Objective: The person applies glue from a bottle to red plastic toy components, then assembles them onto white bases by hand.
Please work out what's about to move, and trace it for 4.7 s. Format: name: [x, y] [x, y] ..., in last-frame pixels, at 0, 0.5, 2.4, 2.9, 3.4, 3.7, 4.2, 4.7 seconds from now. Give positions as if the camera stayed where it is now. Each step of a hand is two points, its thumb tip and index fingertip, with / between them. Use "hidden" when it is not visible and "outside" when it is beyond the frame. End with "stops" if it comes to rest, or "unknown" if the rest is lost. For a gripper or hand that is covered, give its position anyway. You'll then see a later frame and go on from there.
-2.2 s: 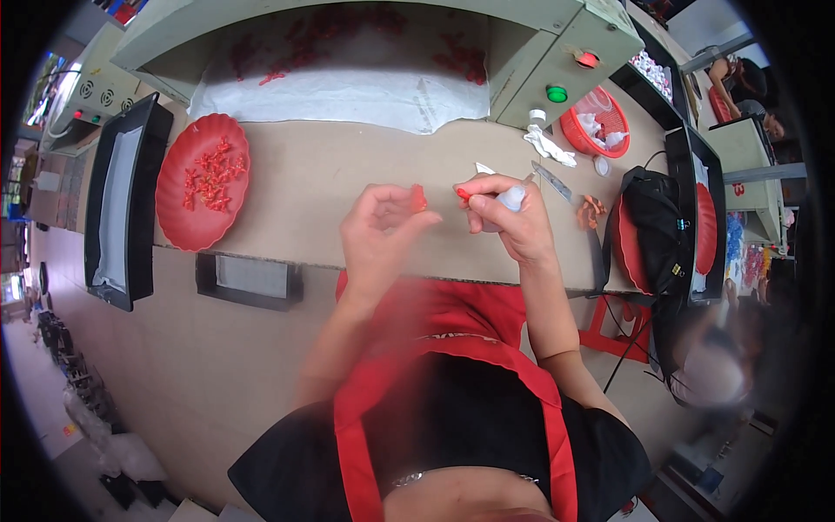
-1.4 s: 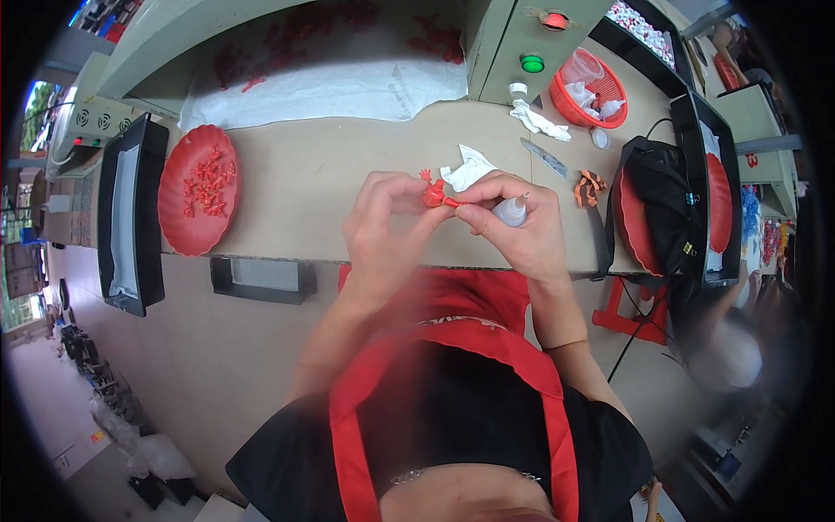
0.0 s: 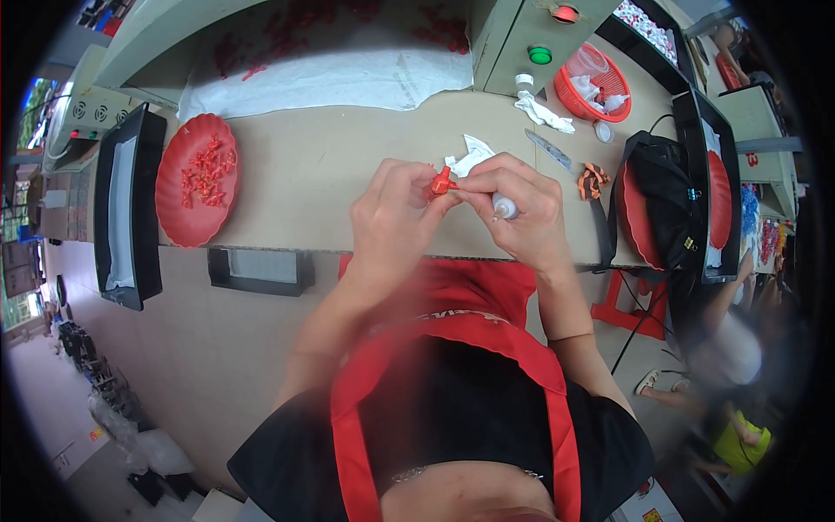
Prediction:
red plastic toy figure: [440, 184] [440, 182] [438, 168] hidden hidden hidden hidden [434, 153]
translucent glue bottle: [504, 206] [509, 183] [500, 173] [466, 170] [465, 168] [464, 167] [464, 159] [481, 128]
left hand: [449, 194]/[430, 176] [448, 189]/[428, 176] [443, 177]/[434, 155] [431, 177]/[418, 160] [430, 175]/[418, 159] [425, 175]/[414, 159] [418, 179]/[412, 162] [437, 169]/[425, 149]
right hand: [469, 192]/[468, 180] [464, 184]/[464, 181] [457, 173]/[455, 170] [443, 179]/[444, 174] [442, 179]/[443, 174] [440, 178]/[440, 173] [438, 177]/[439, 170] [449, 153]/[449, 153]

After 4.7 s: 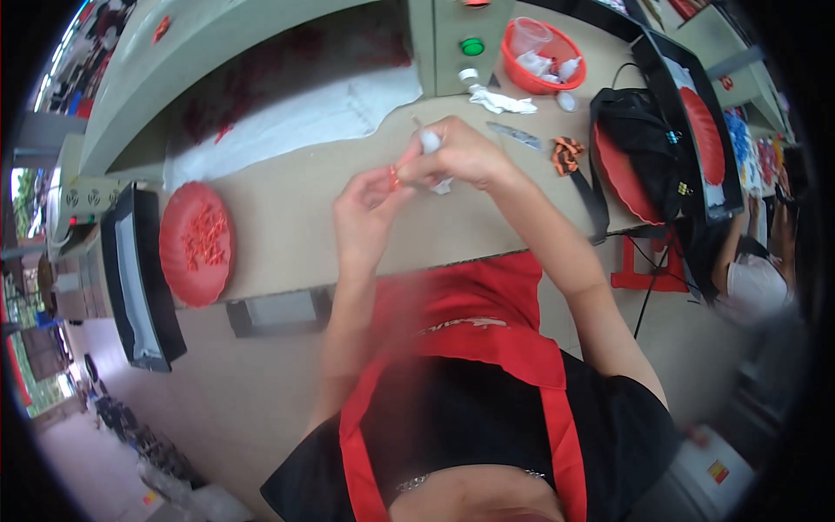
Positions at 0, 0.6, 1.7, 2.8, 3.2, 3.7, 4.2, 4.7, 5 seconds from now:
red plastic toy figure: [394, 176] [380, 186] [396, 212] [412, 200] [423, 207] [418, 211] [425, 211] [429, 210] [432, 220]
translucent glue bottle: [429, 141] [395, 137] [457, 225] [461, 206] [467, 210] [463, 218] [469, 218] [473, 217] [480, 228]
left hand: [402, 190]/[387, 174] [386, 193]/[378, 178] [393, 216]/[385, 200] [407, 219]/[402, 192] [394, 222]/[386, 194] [399, 219]/[392, 206] [404, 218]/[404, 206] [408, 218]/[408, 205] [417, 233]/[411, 217]
right hand: [405, 174]/[406, 173] [381, 174]/[385, 169] [415, 228]/[422, 221] [417, 222]/[418, 188] [422, 226]/[418, 200] [423, 224]/[419, 204] [427, 222]/[427, 201] [431, 220]/[428, 199] [434, 225]/[431, 207]

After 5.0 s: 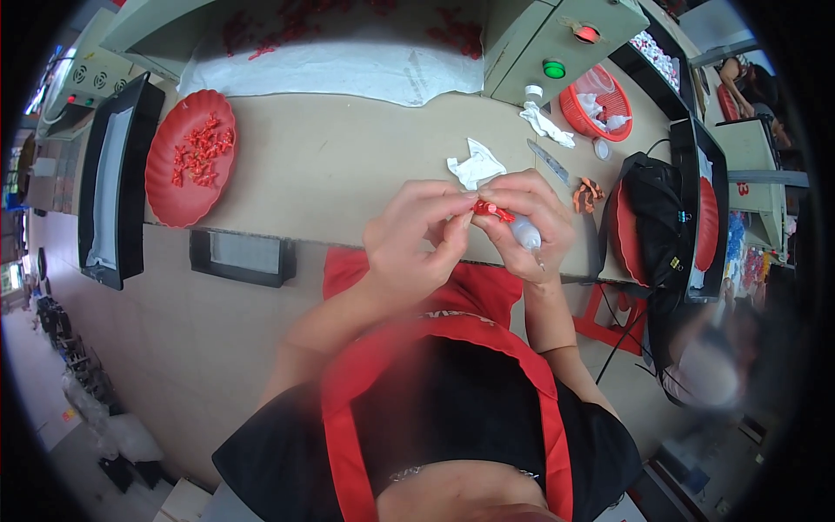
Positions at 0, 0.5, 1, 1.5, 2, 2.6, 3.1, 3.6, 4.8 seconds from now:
red plastic toy figure: [483, 207] [478, 204] [474, 202] [473, 199] [480, 202] [479, 193] [470, 205] [455, 193] [450, 198]
translucent glue bottle: [524, 232] [522, 229] [519, 224] [512, 228] [522, 227] [523, 209] [516, 205] [531, 210] [538, 269]
left hand: [461, 215]/[469, 197] [459, 213]/[458, 195] [453, 208]/[451, 198] [453, 204]/[446, 195] [462, 206]/[459, 197] [460, 201]/[457, 183] [460, 216]/[466, 195] [441, 208]/[448, 174] [447, 232]/[445, 169]
right hand: [478, 214]/[487, 195] [478, 209]/[486, 193] [471, 212]/[481, 195] [471, 206]/[479, 191] [478, 214]/[486, 195] [476, 204]/[480, 185] [472, 217]/[473, 193] [506, 221]/[526, 179] [514, 268]/[527, 234]

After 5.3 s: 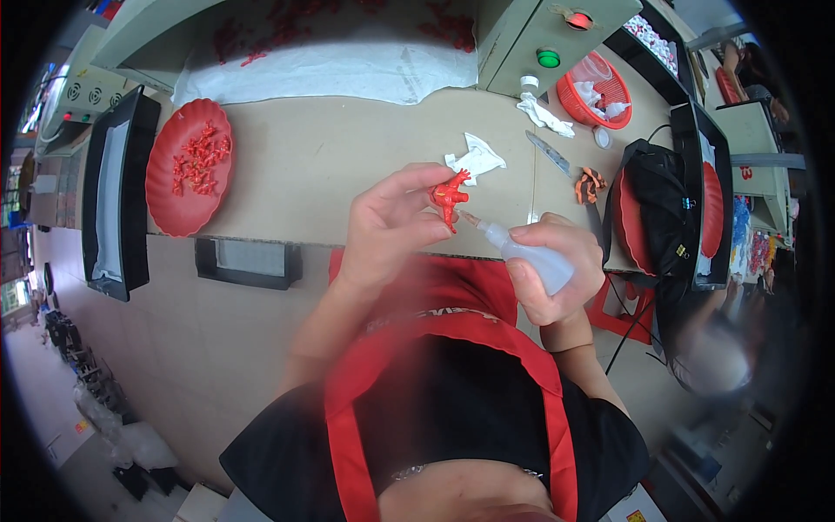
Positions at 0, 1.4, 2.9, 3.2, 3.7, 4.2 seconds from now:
red plastic toy figure: [446, 196] [453, 182] [458, 123] [462, 119] [445, 117] hidden
translucent glue bottle: [536, 264] [520, 220] [500, 149] [505, 145] [480, 139] hidden
left hand: [445, 232]/[441, 168] [431, 183]/[434, 171] [449, 128]/[436, 127] [459, 126]/[443, 125] [437, 118]/[424, 120] [420, 109]/[408, 115]
right hand: [516, 261]/[522, 229] [474, 206]/[478, 197] [469, 143]/[470, 137] [474, 140]/[477, 134] [454, 138]/[459, 132] [445, 134]/[444, 125]

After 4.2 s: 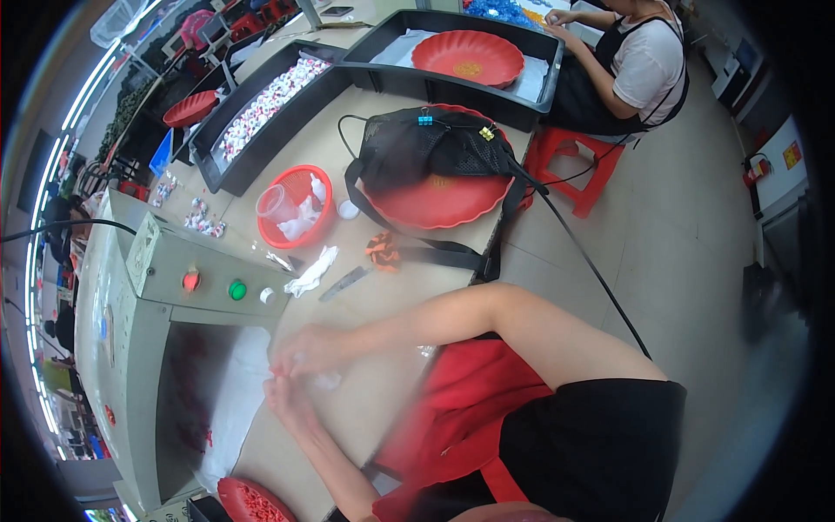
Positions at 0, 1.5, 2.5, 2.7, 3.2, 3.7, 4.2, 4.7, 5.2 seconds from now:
red plastic toy figure: hidden [289, 374] [294, 376] [297, 369] [297, 368] [294, 364] [300, 359] [300, 358] [295, 363]
translucent glue bottle: hidden [316, 360] [316, 368] [315, 356] [313, 352] [312, 347] [314, 339] [309, 335] [310, 348]
left hand: [276, 376]/[278, 386] [289, 381]/[284, 389] [282, 380]/[294, 373] [284, 374]/[301, 368] [288, 375]/[281, 366] [288, 376]/[279, 366] [297, 374]/[293, 366] [292, 371]/[288, 361] [288, 372]/[280, 365]
right hand: [294, 376]/[287, 373] [304, 376]/[298, 368] [304, 380]/[283, 366] [305, 374]/[288, 362] [307, 375]/[287, 359] [304, 366]/[288, 358] [307, 360]/[300, 355] [304, 359]/[296, 352] [311, 375]/[286, 359]

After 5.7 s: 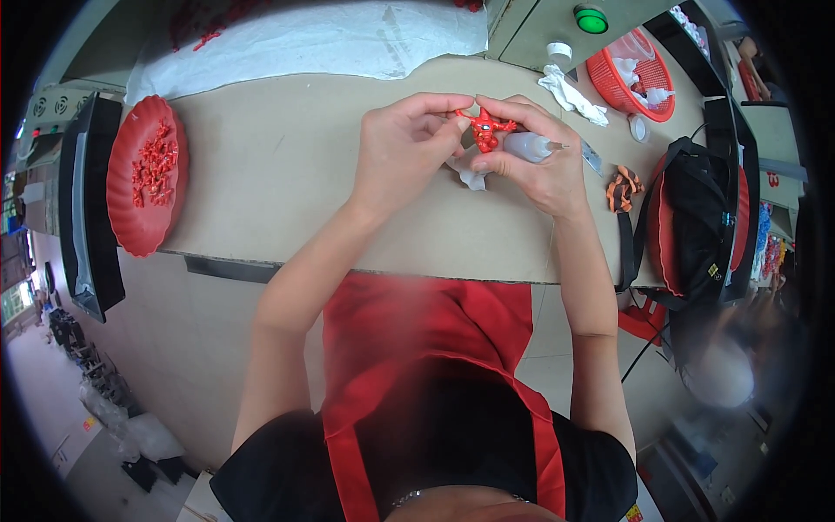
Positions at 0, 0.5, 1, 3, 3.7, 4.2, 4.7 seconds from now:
translucent glue bottle: [527, 146] [525, 149] [518, 150] [528, 153] [537, 131] [533, 193] [515, 243]
crumpled white tissue: [470, 172] [470, 172] [470, 172] [470, 172] [470, 172] [470, 172] [502, 165]
left hand: [460, 121]/[467, 102] [456, 113]/[460, 89] [451, 120]/[459, 100] [486, 138]/[480, 115] [173, 146]/[166, 148] [415, 145]/[418, 124] [475, 155]/[486, 158]
right hand: [475, 167]/[480, 105] [476, 145]/[487, 101] [474, 146]/[479, 101] [490, 134]/[493, 108] [510, 130]/[517, 88] [523, 202]/[536, 159] [507, 257]/[513, 204]

